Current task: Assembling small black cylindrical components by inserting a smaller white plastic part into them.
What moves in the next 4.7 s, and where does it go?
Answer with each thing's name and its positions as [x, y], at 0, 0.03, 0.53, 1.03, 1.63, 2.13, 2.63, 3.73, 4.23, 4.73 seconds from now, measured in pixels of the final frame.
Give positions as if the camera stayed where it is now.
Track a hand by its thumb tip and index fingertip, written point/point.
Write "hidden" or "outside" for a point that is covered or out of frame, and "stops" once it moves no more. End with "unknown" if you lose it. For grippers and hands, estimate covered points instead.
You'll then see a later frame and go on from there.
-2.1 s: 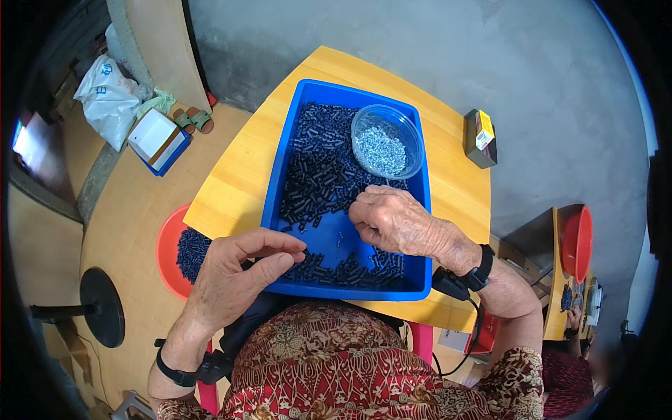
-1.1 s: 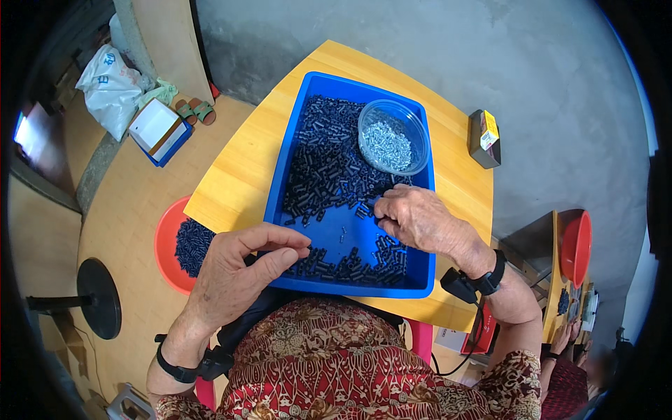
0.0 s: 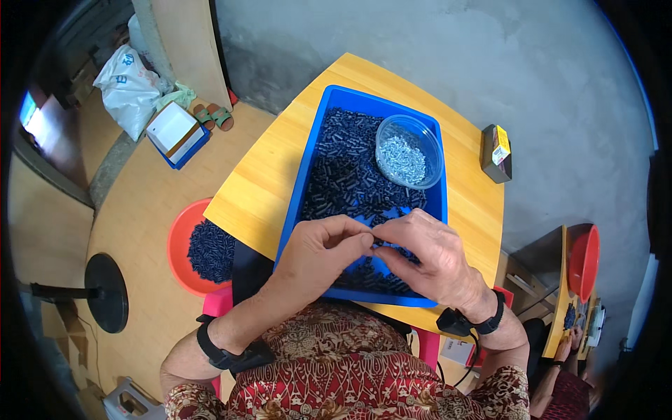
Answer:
black cylindrical component: [376, 243] [376, 241] [380, 250] [380, 249] [386, 246] [368, 229] [362, 238] [362, 236] [365, 238] [380, 248]
left hand: [370, 242]/[371, 239] [370, 240]/[372, 238] [373, 246]/[377, 248] [375, 248]/[380, 247] [382, 247]/[385, 244] [366, 238]/[366, 232] [360, 245]/[356, 239] [359, 245]/[356, 237] [362, 247]/[359, 239] [377, 257]/[375, 249]
right hand: [383, 251]/[382, 236] [384, 251]/[383, 236] [383, 262]/[386, 247] [379, 262]/[381, 240] [383, 254]/[388, 236] [415, 223]/[416, 211] [418, 175]/[417, 171] [392, 247]/[387, 242] [392, 238]/[384, 228] [401, 239]/[397, 231]

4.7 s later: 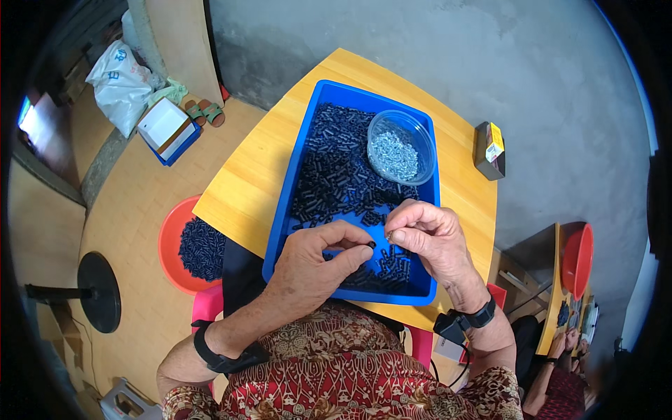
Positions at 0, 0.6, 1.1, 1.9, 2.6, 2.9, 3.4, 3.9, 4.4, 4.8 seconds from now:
black cylindrical component: [372, 245] [376, 248] [373, 250] hidden hidden [358, 214] [302, 205] [308, 213] [309, 216] [309, 219]
left hand: [369, 254]/[367, 246] [373, 258]/[371, 248] [370, 258]/[366, 248] [370, 236]/[373, 231] [371, 230]/[376, 224] [358, 223]/[364, 217] [301, 216]/[300, 208] [306, 220]/[304, 214] [305, 226]/[306, 218] [306, 228]/[306, 221]
right hand: [393, 236]/[389, 228] [385, 247]/[384, 240] [378, 258]/[379, 245] [373, 242]/[380, 227] [376, 230]/[379, 219] [379, 229]/[378, 211] [374, 267]/[372, 258] [372, 275]/[368, 267] [354, 276]/[346, 268] [366, 258]/[357, 251]

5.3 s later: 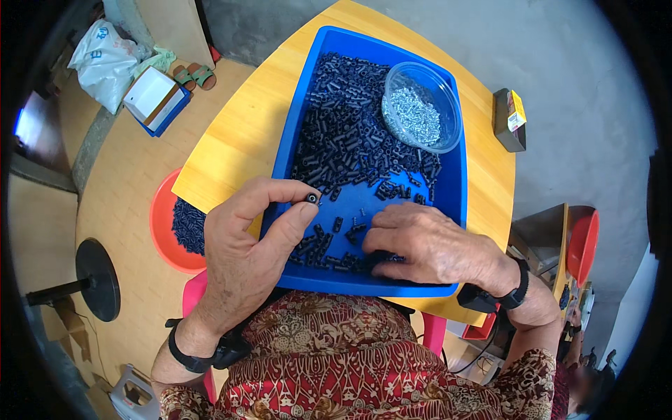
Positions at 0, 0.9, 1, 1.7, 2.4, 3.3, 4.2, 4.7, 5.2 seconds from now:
left hand: [310, 208]/[308, 197] [312, 218]/[309, 200] stops
right hand: [382, 266]/[378, 251] [366, 256]/[374, 234] [371, 249]/[379, 230] [391, 225]/[383, 207] [388, 234]/[355, 215] [358, 259]/[332, 245] [370, 245]/[340, 230] [403, 234]/[384, 224] [422, 231]/[407, 218]

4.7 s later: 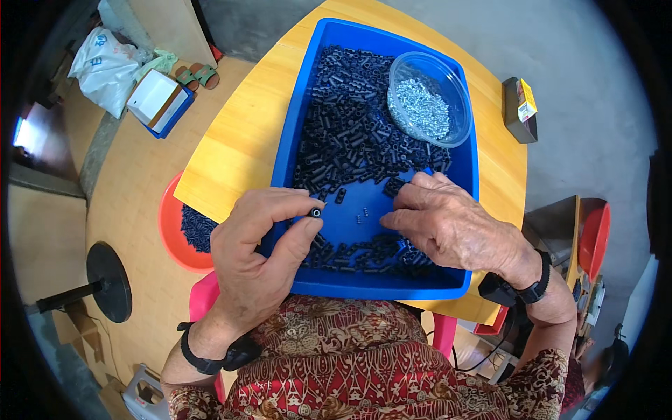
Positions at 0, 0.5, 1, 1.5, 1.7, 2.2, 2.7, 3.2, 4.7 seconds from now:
right hand: [412, 233]/[392, 222] [432, 229]/[416, 216] [447, 219]/[436, 208] [445, 220]/[434, 207] [443, 229]/[434, 218] [416, 238]/[413, 231] [406, 266]/[407, 258] [413, 262]/[411, 256] [420, 191]/[416, 183]

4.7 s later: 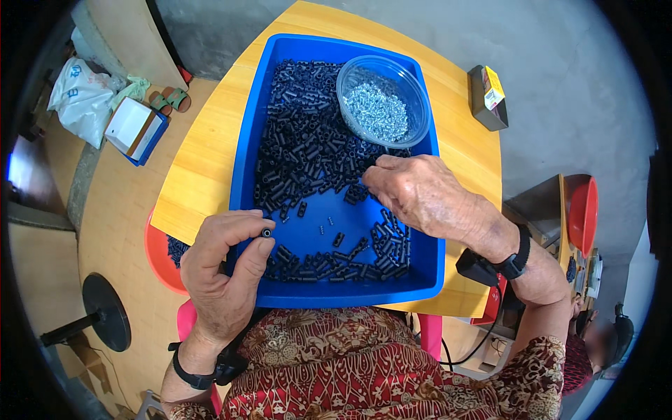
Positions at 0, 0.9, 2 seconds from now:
black cylindrical component: [267, 232] [304, 224] [334, 211]
left hand: [271, 241]/[264, 227] [298, 237]/[298, 219] [338, 228]/[335, 205]
right hand: [384, 194]/[379, 187] [361, 235]/[358, 225] [353, 234]/[353, 217]

